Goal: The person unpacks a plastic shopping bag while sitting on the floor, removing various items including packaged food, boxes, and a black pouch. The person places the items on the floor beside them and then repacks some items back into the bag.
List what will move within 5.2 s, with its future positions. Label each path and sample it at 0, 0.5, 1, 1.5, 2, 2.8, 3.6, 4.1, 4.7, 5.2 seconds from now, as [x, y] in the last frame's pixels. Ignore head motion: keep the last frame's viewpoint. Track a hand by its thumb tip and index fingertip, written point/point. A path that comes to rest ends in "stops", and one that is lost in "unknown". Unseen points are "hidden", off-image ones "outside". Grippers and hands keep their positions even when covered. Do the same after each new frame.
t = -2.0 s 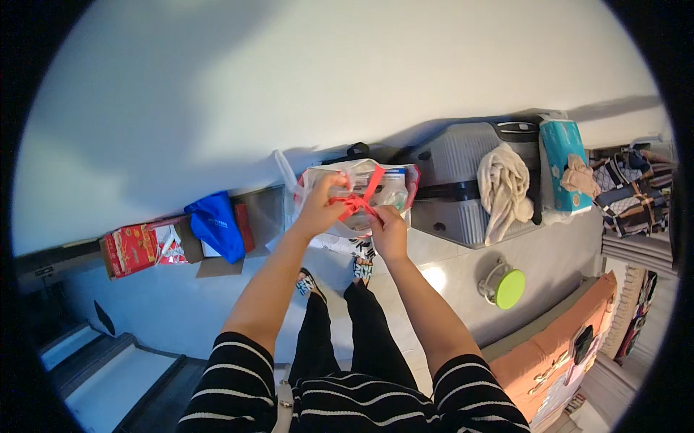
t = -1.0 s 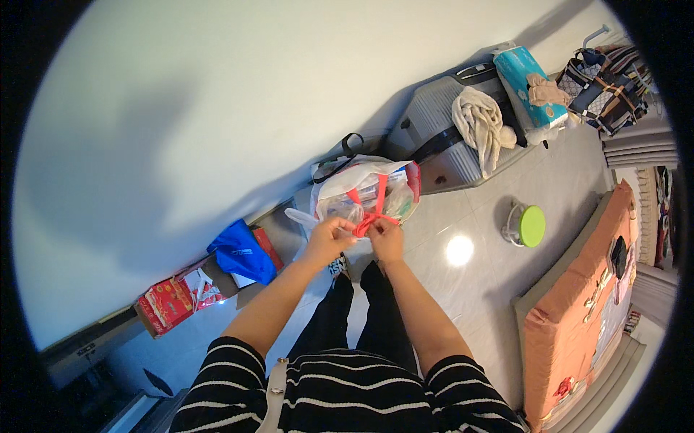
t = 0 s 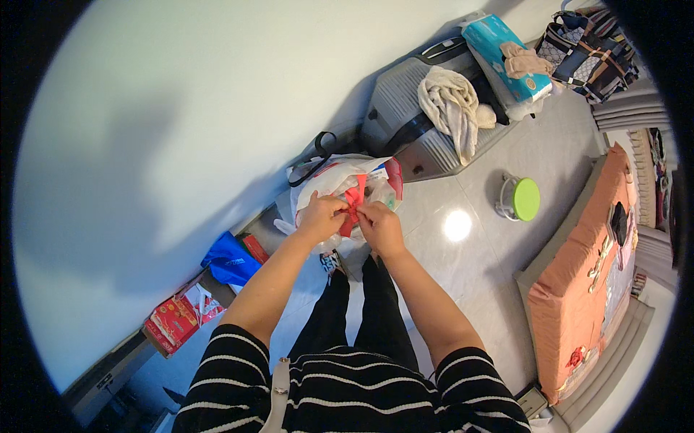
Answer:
white tote bag with red handles: [347, 189] [346, 190] [342, 187] [342, 193] [341, 197] [351, 210] [383, 212] [546, 257] [622, 224] [629, 205]
left hand: [344, 217]/[346, 211] [334, 213]/[333, 212] [336, 209]/[332, 204] [304, 179]/[299, 175] [305, 163]/[315, 161] [324, 166]/[336, 156] [370, 179]/[378, 172] [613, 220]/[605, 214] [644, 199]/[641, 201] [638, 177]/[635, 178]
right hand: [359, 214]/[359, 208] [375, 206]/[376, 206] [364, 215]/[365, 210] [369, 231]/[375, 219] [383, 272]/[386, 264] [373, 252]/[376, 226] [395, 259]/[390, 265] [560, 292]/[553, 301] [618, 254]/[616, 260] [634, 225]/[633, 230]

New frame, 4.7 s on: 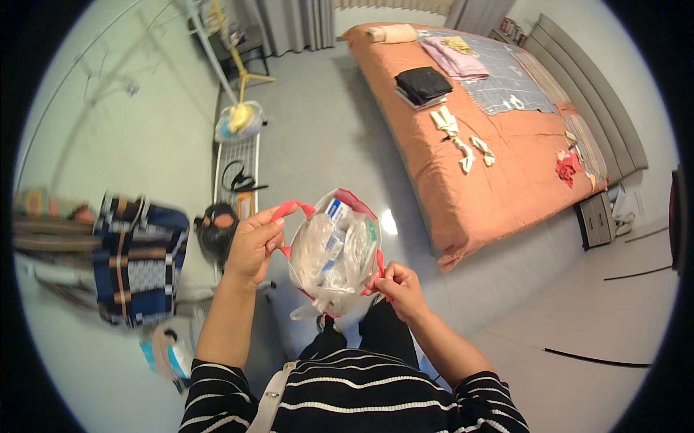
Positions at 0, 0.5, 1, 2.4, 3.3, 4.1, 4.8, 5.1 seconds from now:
white tote bag with red handles: [334, 251] [376, 87] [355, 107] [345, 128] [351, 142] stops
clear plastic bag of colorful small items: [347, 260] [347, 260] [347, 260] [351, 155] [365, 135] [362, 135] [356, 140] [354, 138]
left hand: [281, 219]/[295, 208] [316, 100]/[321, 100] [331, 119]/[332, 120] [337, 131]/[338, 131] [351, 133]/[342, 124] [348, 139]/[349, 137] [347, 137]/[348, 133] [342, 135]/[341, 131]
right hand: [378, 278]/[387, 285] [390, 131]/[398, 133] [383, 131]/[384, 130] [359, 159]/[358, 157] [385, 130]/[377, 125] [366, 140]/[366, 137] [369, 149]/[368, 145] [374, 142]/[377, 135]

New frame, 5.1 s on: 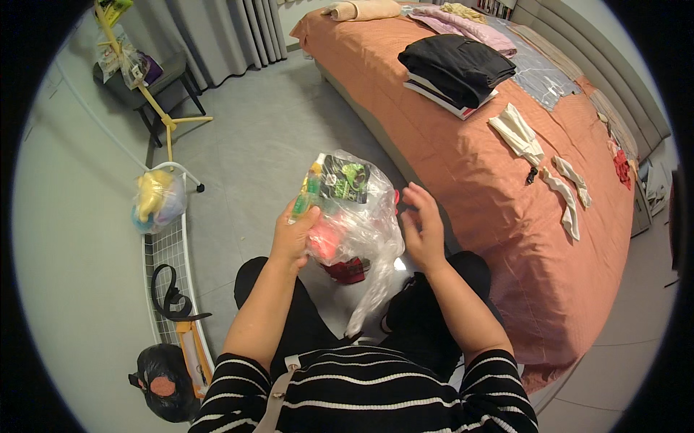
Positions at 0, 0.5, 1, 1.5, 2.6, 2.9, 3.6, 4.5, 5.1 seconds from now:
white tote bag with red handles: [347, 270] [347, 270] [347, 270] [347, 270] [347, 270] [347, 270] [347, 270] [331, 217] [289, 200]
clear plastic bag of colorful small items: [347, 209] [350, 211] [351, 214] [352, 217] [357, 217] [360, 215] [397, 219] [384, 289] [380, 285]
left hand: [317, 209]/[314, 194] [323, 208]/[319, 193] [312, 204]/[316, 201] [305, 212]/[310, 206] [311, 213]/[318, 216] [306, 207]/[317, 210] [358, 231]/[352, 220] [288, 211]/[289, 205] [276, 199]/[278, 196]
right hand: [401, 214]/[405, 194] [388, 233]/[385, 225] [390, 233]/[387, 226] [390, 232]/[388, 226] [393, 229]/[392, 224] [402, 221]/[398, 215] [438, 203]/[430, 196] [380, 256]/[387, 252] [335, 225]/[353, 205]

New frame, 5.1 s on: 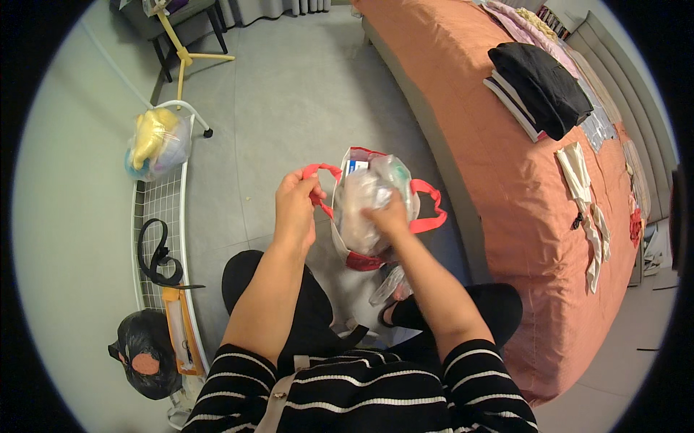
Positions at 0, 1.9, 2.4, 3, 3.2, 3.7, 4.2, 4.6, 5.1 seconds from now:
white tote bag with red handles: [372, 209] [381, 210] [377, 277] stops
clear plastic bag of blue-and-white packets: [363, 206] [288, 203] [327, 266] stops
large clear medical cotton swab bag with masks: [393, 176] [393, 176] [385, 187] [400, 183] [391, 193] [413, 204] [421, 184] [415, 186] [396, 180]
left hand: [313, 175]/[315, 172] [285, 200]/[272, 196] [314, 177]/[294, 172] [373, 185]/[379, 182] [377, 197]/[376, 191] [397, 243]/[395, 199] [345, 209]/[355, 185] [361, 207]/[359, 185] [354, 196]/[347, 178]
right hand: [366, 212]/[388, 192] [379, 224]/[381, 212] [388, 219]/[396, 213] [423, 185]/[410, 182] [414, 197]/[409, 196] [406, 226]/[400, 209] [497, 200]/[480, 186] [487, 202]/[472, 193] [507, 199]/[463, 179]

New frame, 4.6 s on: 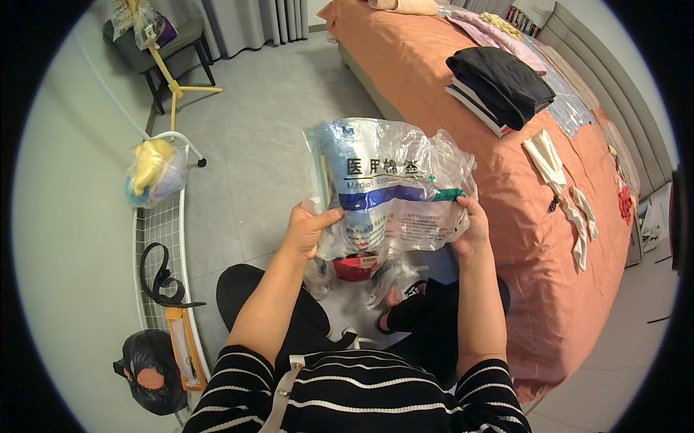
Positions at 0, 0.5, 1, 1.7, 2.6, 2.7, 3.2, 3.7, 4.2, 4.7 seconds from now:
large clear medical cotton swab bag with masks: [388, 189] [370, 186] [367, 165] [372, 166] [344, 163] [271, 188] [249, 200] [276, 204] [301, 219] [291, 220]
left hand: [341, 212]/[339, 194] [334, 204]/[328, 190] [327, 201]/[328, 186] [330, 201]/[331, 182] [309, 192]/[326, 188] [305, 194]/[331, 191] [293, 192]/[329, 195] [280, 216]/[294, 222] [282, 210]/[270, 216] [304, 184]/[292, 180]
right hand: [460, 198]/[445, 192] [476, 192]/[434, 180] [368, 213]/[379, 193] [378, 217]/[385, 198] [326, 223]/[326, 204] [285, 259]/[284, 230] [275, 274]/[269, 253] [368, 229]/[366, 221] [381, 216]/[387, 205] [390, 204]/[396, 199]

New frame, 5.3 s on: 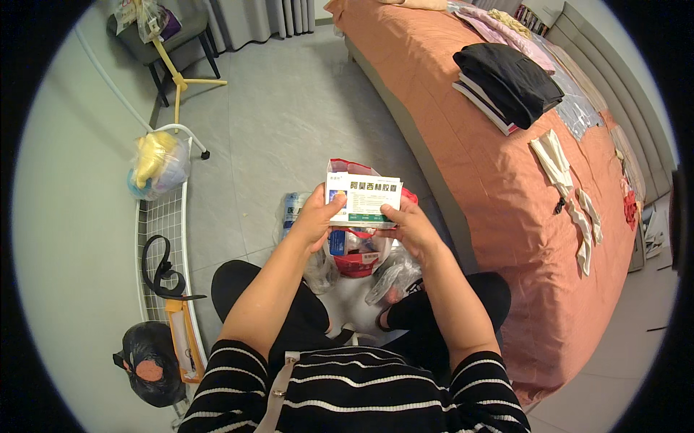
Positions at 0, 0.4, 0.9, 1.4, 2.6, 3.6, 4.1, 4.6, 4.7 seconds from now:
white tote bag with red handles: [360, 238] [360, 238] [360, 238] [360, 238] [351, 215] [353, 224] stops
white and green medicine box: [363, 199] [363, 203] [359, 189] [286, 228] stops
blue and white glove box: [338, 240] [338, 240] [338, 240] [338, 240] [359, 202] [337, 196] [346, 186] [283, 164] [253, 172]
left hand: [344, 192]/[345, 184] [331, 197]/[335, 191] [327, 189]/[333, 184] [281, 236]/[287, 234] [313, 209]/[307, 191] [337, 219]/[319, 187] [334, 238]/[311, 194] [263, 210]/[251, 180] [245, 213]/[234, 196]
right hand: [383, 206]/[377, 199] [380, 211]/[379, 199] [378, 195]/[378, 186] [364, 214]/[362, 209] [361, 204]/[370, 193] [344, 203]/[343, 197] [347, 197]/[345, 191] [359, 199]/[365, 191] [378, 199]/[383, 190]

